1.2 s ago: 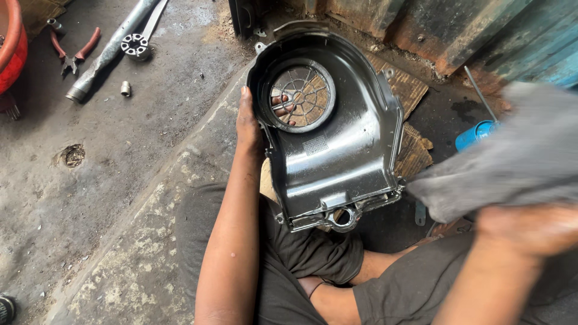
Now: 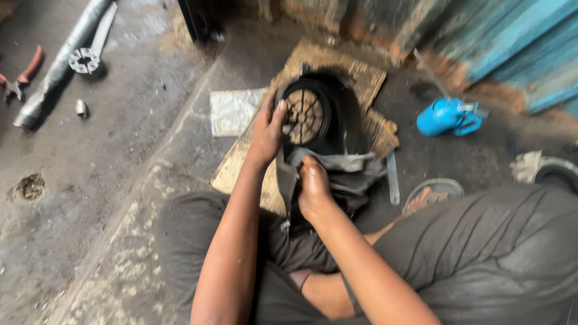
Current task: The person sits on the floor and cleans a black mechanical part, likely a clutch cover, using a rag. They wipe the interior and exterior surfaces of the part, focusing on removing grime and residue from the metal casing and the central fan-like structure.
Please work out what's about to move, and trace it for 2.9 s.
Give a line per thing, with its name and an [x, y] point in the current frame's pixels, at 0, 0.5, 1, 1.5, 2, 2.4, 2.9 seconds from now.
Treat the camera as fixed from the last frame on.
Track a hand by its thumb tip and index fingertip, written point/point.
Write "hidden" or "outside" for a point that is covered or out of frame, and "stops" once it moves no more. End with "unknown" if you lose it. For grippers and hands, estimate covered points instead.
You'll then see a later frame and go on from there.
black fan cover casing: [323, 140] [318, 162] [324, 172] [327, 174] [330, 166] stops
grey cloth rag: [343, 173] [346, 117] [323, 116] [333, 114] [342, 167] [350, 116] [353, 104]
left hand: [286, 108]/[278, 90] [284, 109]/[282, 94] [291, 111]/[287, 91] [302, 125]/[293, 95] [306, 125]/[295, 95] [306, 127]/[295, 94] [309, 134]/[300, 97]
right hand: [305, 157]/[300, 159] [322, 115]/[318, 100] [301, 137]/[300, 133] [312, 121]/[317, 118] [343, 138]/[339, 148] [347, 118]/[355, 106] [345, 116]/[345, 104]

